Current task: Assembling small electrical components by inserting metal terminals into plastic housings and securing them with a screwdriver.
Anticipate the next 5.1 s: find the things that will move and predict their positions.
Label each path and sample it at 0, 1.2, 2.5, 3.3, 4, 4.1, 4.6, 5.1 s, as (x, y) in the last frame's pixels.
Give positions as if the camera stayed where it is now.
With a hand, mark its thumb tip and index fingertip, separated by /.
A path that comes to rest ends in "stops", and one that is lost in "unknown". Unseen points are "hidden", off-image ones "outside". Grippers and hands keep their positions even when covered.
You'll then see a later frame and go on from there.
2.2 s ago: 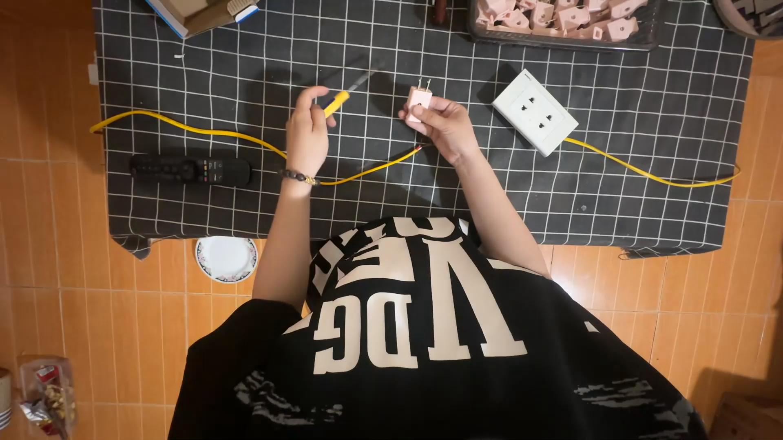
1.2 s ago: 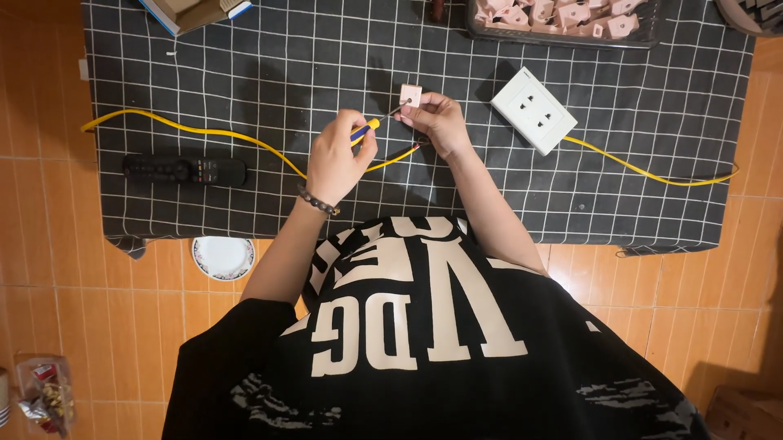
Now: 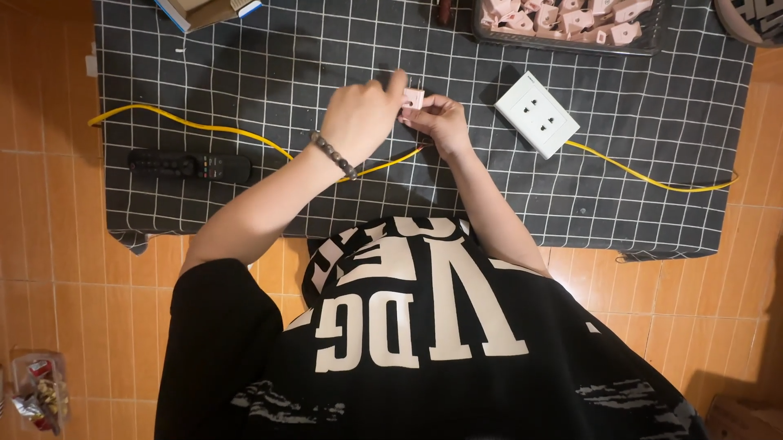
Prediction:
left hand: (392, 97)/(394, 78) (394, 101)/(395, 93) (413, 120)/(414, 122) (421, 114)/(409, 108) (422, 116)/(428, 107) (429, 109)/(416, 99) (390, 108)/(398, 106) (391, 113)/(386, 98)

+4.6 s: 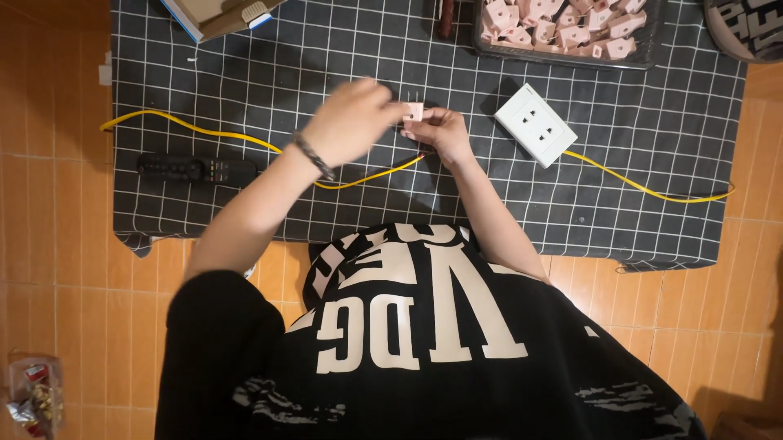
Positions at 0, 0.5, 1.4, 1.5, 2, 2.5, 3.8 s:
yellow and blue screwdriver: hidden hidden (391, 139) (391, 139) (391, 139) (389, 139) (384, 109)
pink two-pin plug: (414, 114) (415, 114) outside outside outside stops
left hand: (393, 115)/(402, 113) (394, 121)/(390, 107) outside outside (285, 11)/outside (392, 168)/(390, 143) (400, 115)/(400, 115)
right hand: (400, 126)/(407, 117) (406, 129)/(410, 110) (423, 131)/(419, 109) (423, 131)/(418, 109) (421, 129)/(415, 112) (593, 12)/outside (419, 129)/(406, 134)

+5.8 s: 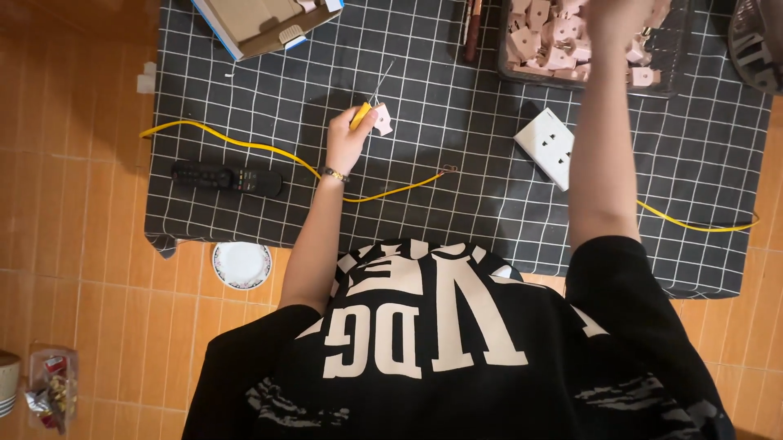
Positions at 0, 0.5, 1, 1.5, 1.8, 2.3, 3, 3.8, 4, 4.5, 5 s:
yellow and blue screwdriver: (365, 110) (367, 116) (368, 120) (367, 121) (368, 122) (364, 121) (367, 120) (398, 124) (396, 140) (413, 219) (384, 162)
pink two-pin plug: (382, 119) (383, 126) (384, 129) (383, 129) (385, 130) (381, 129) (384, 128) (422, 128) (442, 121) (452, 120) (436, 137)
handful of pink plugs: hidden hidden hidden hidden hidden (413, 52) (431, 79) stops
yellow cable: (291, 156) (291, 156) (291, 156) (291, 156) (291, 156) (291, 156) (291, 156) (291, 156) (291, 156) (297, 171) (293, 173)
left hand: (376, 113)/(370, 114) (376, 118)/(373, 122) (378, 124)/(376, 122) (378, 124)/(375, 123) (380, 126)/(374, 120) (375, 124)/(373, 123) (378, 123)/(376, 125) (401, 125)/(396, 116) (400, 143)/(394, 131) (416, 223)/(416, 211) (387, 168)/(387, 156)

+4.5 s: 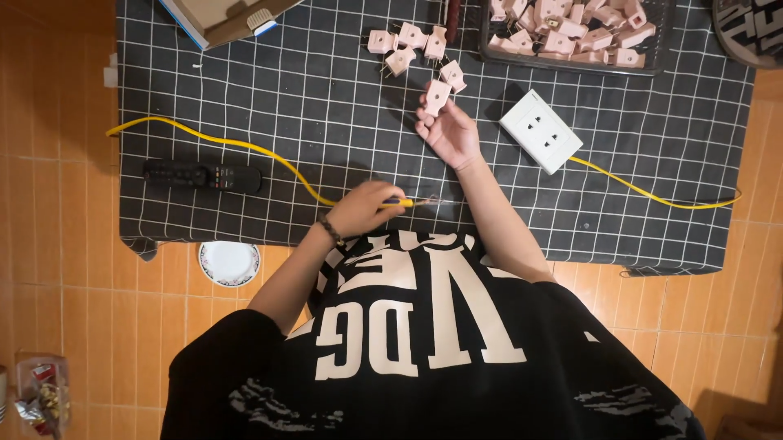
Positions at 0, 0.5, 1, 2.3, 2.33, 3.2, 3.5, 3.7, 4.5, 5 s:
yellow and blue screwdriver: (401, 203) (366, 144) (381, 140) (377, 118) (378, 120) (374, 119) (372, 120) (371, 117) (367, 124) (366, 125)
pink two-pin plug: (437, 98) (421, 117) stops
left hand: (404, 207)/(404, 195) (371, 151)/(370, 138) (381, 147)/(383, 138) (373, 119)/(379, 116) (375, 116)/(379, 118) (369, 115)/(372, 112) (371, 106)/(373, 115) (367, 117)/(374, 109) (359, 111)/(368, 119) (365, 123)/(372, 113)
right hand: (447, 99)/(428, 91) (431, 116)/(408, 103) (428, 121)/(411, 104) (430, 118)/(425, 101) stops

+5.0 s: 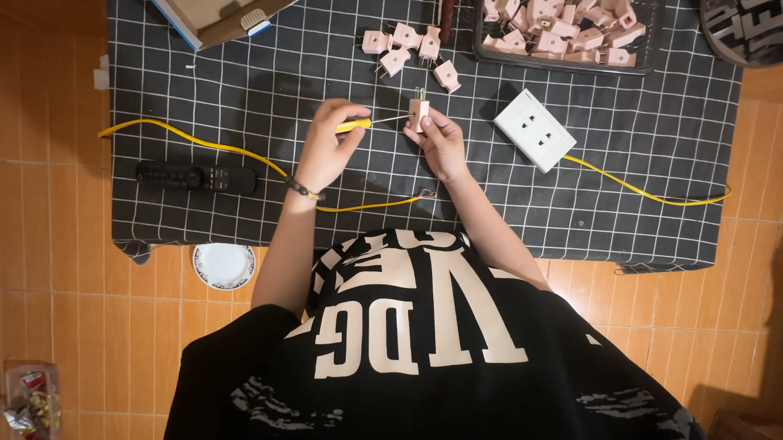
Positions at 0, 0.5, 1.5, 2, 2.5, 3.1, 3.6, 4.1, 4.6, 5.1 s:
yellow and blue screwdriver: (362, 123) (357, 131) (352, 131) (365, 137) (349, 131) (342, 134) (342, 134) (346, 131) (352, 126) (392, 152)
pink two-pin plug: (417, 115) (414, 117) (417, 113) (430, 111) (433, 113) (419, 136) (429, 129) (442, 137) (452, 131) (453, 130)
left hand: (361, 122)/(367, 112) (347, 119)/(357, 126) (350, 125)/(346, 121) (365, 140)/(363, 131) (348, 137)/(345, 127) (417, 150)/(426, 124) (385, 163)/(389, 138) (339, 144)/(341, 126) (354, 133)/(350, 119) (392, 159)/(399, 145)
right hand: (423, 117)/(418, 103) (416, 118)/(417, 102) (428, 110)/(421, 112) (437, 111)/(425, 109) (437, 113)/(428, 107) (429, 132)/(411, 122) (437, 132)/(421, 107) (451, 125)/(444, 116) (458, 129)/(461, 123) (468, 132)/(465, 125)

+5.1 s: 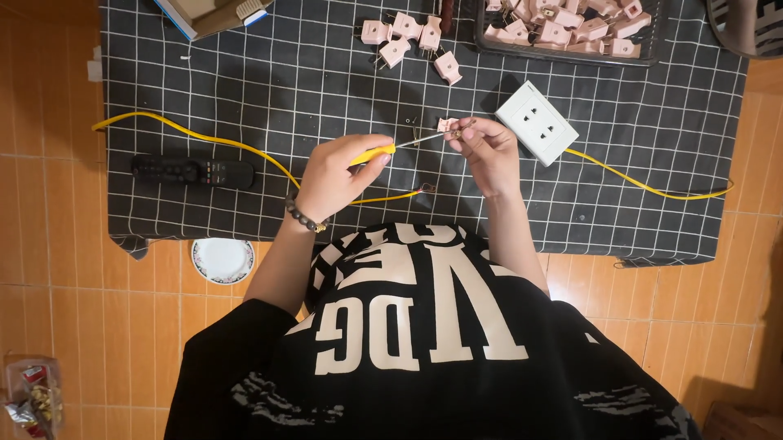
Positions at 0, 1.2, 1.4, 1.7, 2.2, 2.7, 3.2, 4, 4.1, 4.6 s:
yellow and blue screwdriver: (385, 150) (388, 153) (385, 157) (384, 158) (376, 154) (373, 161) (370, 168) (325, 155) (330, 151) (335, 150)
pink two-pin plug: (447, 126) (447, 126) (447, 126) (447, 126) (447, 126) (447, 126) (447, 126) (447, 126) (439, 125) (449, 146)
brass plug terminal: (455, 133) (449, 144) (448, 143) (446, 145) (441, 143) (439, 142) (416, 144) (414, 106) stops
left hand: (386, 157)/(394, 142) (382, 157)/(391, 145) (379, 152)/(381, 147) (378, 151)/(381, 150) (378, 155)/(384, 142) (376, 156)/(377, 139) (375, 152)/(374, 140) (330, 151)/(326, 143) (335, 150)/(331, 141) (341, 151)/(338, 143)
right hand: (464, 128)/(461, 121) (453, 139)/(454, 136) (454, 138)/(455, 135) (453, 138)/(455, 137) (446, 138)/(447, 136) (440, 137)/(441, 135) (420, 139)/(421, 135) (435, 106)/(436, 97) (439, 117)/(442, 105) (441, 158)/(450, 137)

